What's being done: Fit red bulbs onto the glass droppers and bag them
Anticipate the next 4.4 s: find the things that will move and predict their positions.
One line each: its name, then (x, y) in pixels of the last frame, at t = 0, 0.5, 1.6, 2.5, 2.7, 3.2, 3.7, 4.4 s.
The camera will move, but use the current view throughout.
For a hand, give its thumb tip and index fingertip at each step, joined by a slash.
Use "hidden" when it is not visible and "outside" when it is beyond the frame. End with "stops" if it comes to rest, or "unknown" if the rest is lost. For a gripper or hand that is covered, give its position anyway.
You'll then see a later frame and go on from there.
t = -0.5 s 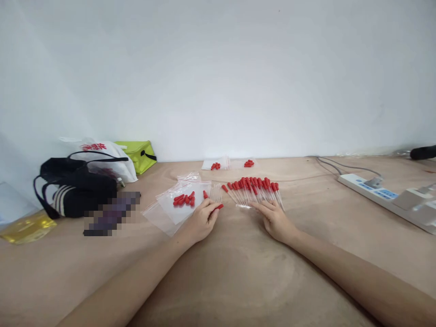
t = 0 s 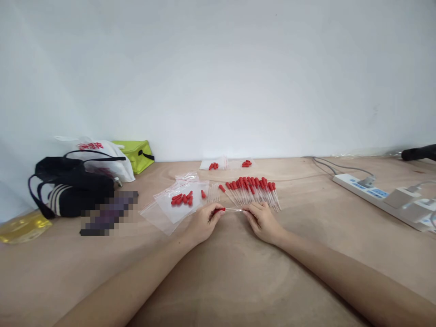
red rubber bulb: (221, 209) (224, 218) hidden hidden hidden hidden hidden hidden
red rubber bulb: hidden hidden hidden hidden hidden (184, 192) (184, 197) (218, 205)
glass dropper tube: hidden hidden hidden hidden hidden hidden (251, 205) (235, 204)
left hand: (222, 211)/(224, 213) (226, 220)/(230, 224) (207, 202)/(206, 193) (185, 194)/(187, 190) (185, 196)/(185, 193) (188, 192)/(191, 190) (189, 197)/(190, 198) (215, 205)/(221, 204)
right hand: (246, 213)/(240, 214) (247, 217)/(242, 220) (243, 198)/(241, 198) (222, 190)/(223, 193) (221, 189)/(222, 191) (225, 193)/(224, 190) (255, 208)/(251, 208) (241, 207)/(239, 210)

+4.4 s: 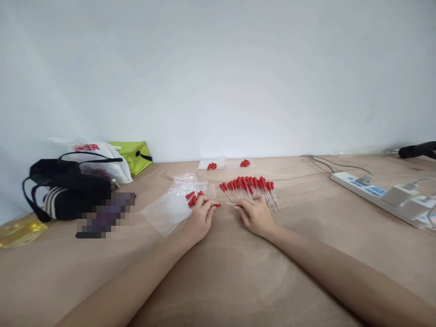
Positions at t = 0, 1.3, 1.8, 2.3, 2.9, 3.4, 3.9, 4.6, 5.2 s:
red rubber bulb: (217, 205) (221, 212) (220, 216) (220, 215) (230, 186) (227, 184) hidden hidden hidden
glass dropper tube: (234, 204) (232, 211) (231, 214) (231, 215) hidden hidden hidden hidden hidden
red rubber bulb: hidden hidden hidden hidden hidden hidden (194, 201) (208, 202) (222, 211)
glass dropper tube: hidden hidden hidden hidden hidden hidden hidden (234, 198) (234, 212)
left hand: (213, 206)/(219, 205) (222, 213)/(226, 215) (224, 217)/(226, 219) (225, 216)/(227, 218) (203, 201)/(195, 192) (203, 203)/(199, 195) (201, 203)/(196, 202) (208, 204)/(209, 202) (221, 213)/(225, 214)
right hand: (239, 207)/(238, 210) (238, 212)/(228, 211) (242, 215)/(230, 213) (234, 215)/(228, 217) (233, 192)/(232, 188) (226, 188)/(232, 187) (215, 193)/(216, 192) (240, 203)/(236, 203) (243, 215)/(238, 216)

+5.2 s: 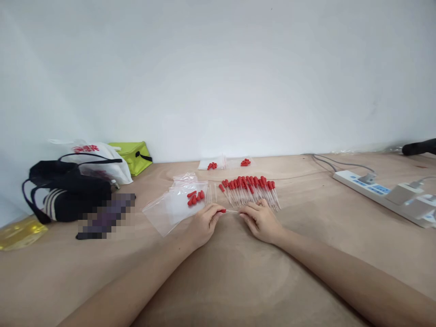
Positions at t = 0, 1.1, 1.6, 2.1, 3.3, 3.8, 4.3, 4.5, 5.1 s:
red rubber bulb: (222, 211) (222, 222) (225, 203) (252, 181) hidden hidden hidden hidden hidden
red rubber bulb: hidden hidden hidden hidden (186, 201) (226, 210) (224, 211) (226, 214) (225, 221)
glass dropper tube: hidden hidden hidden hidden (229, 191) (241, 206) (237, 211) (238, 215) (237, 219)
left hand: (221, 213)/(226, 214) (228, 223)/(228, 225) (220, 210)/(218, 201) (198, 202)/(196, 199) (196, 204)/(190, 198) (224, 212)/(229, 210) (226, 214)/(230, 212) (226, 215)/(231, 217) (230, 223)/(232, 224)
right hand: (243, 215)/(238, 216) (243, 220)/(240, 224) (243, 207)/(243, 210) (251, 185)/(255, 185) (235, 199)/(230, 193) (249, 209)/(243, 209) (245, 214)/(238, 215) (244, 217)/(240, 220) (246, 220)/(242, 224)

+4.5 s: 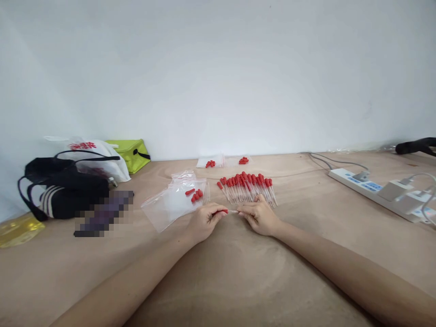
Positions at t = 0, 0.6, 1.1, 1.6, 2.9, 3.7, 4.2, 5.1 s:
red rubber bulb: (223, 211) (223, 218) (226, 204) (261, 178) hidden hidden hidden hidden
red rubber bulb: hidden hidden hidden hidden (195, 196) (220, 209) (222, 214) (222, 215)
glass dropper tube: hidden hidden hidden hidden (224, 186) (233, 209) (234, 214) (234, 214)
left hand: (224, 212)/(229, 214) (228, 220)/(229, 221) (221, 209)/(222, 200) (194, 193)/(194, 192) (200, 196)/(202, 193) (224, 211)/(226, 209) (225, 217)/(227, 217) (224, 217)/(227, 216)
right hand: (242, 213)/(237, 216) (243, 216)/(239, 220) (242, 207)/(241, 209) (258, 180)/(261, 180) (228, 191)/(225, 191) (241, 213)/(236, 214) (243, 214)/(239, 217) (241, 214)/(240, 217)

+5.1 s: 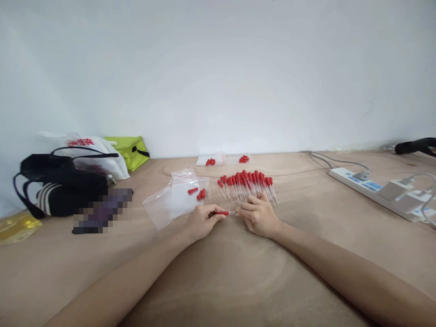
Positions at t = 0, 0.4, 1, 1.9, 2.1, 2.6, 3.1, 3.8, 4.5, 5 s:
red rubber bulb: (221, 213) (223, 213) (224, 215) (260, 178) hidden hidden hidden hidden hidden hidden
red rubber bulb: hidden hidden hidden hidden hidden (191, 192) (214, 203) (223, 213) (222, 218) (221, 209)
glass dropper tube: hidden hidden hidden hidden hidden hidden (238, 199) (234, 213) (234, 216) (233, 210)
left hand: (224, 216)/(227, 214) (224, 215)/(225, 215) (225, 214)/(222, 221) (194, 193)/(194, 191) (202, 195)/(198, 192) (192, 193)/(196, 188) (215, 205)/(216, 204) (224, 214)/(228, 216) (228, 219)/(229, 221) (224, 212)/(225, 206)
right hand: (241, 212)/(240, 216) (242, 212)/(239, 215) (245, 214)/(238, 215) (256, 180)/(258, 179) (237, 183)/(239, 185) (206, 190)/(213, 187) (243, 202)/(237, 199) (243, 214)/(236, 216) (242, 217)/(238, 221) (237, 212)/(237, 215)

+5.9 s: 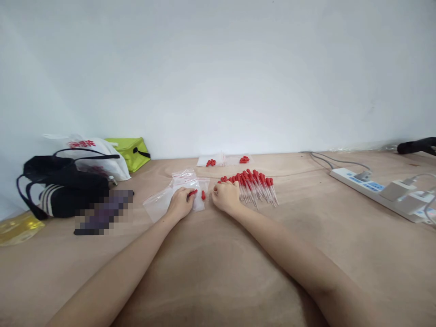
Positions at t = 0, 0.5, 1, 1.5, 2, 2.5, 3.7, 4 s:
red rubber bulb: (192, 193) (195, 195) (197, 189) (223, 207) (226, 214) (224, 217) hidden hidden
glass dropper tube: hidden hidden (239, 194) (237, 206) (237, 213) (235, 217) hidden hidden
left hand: (193, 195)/(196, 191) (195, 196)/(199, 195) (198, 192)/(201, 189) (226, 209)/(227, 209) (229, 215)/(230, 218) (230, 219)/(230, 221) (203, 199)/(206, 198) (200, 197)/(202, 191)
right hand: (214, 192)/(216, 194) (205, 190)/(209, 190) (242, 203)/(235, 199) (245, 210)/(240, 209) (248, 213)/(242, 215) (242, 217)/(241, 221) (221, 187)/(223, 188) (220, 189)/(221, 189)

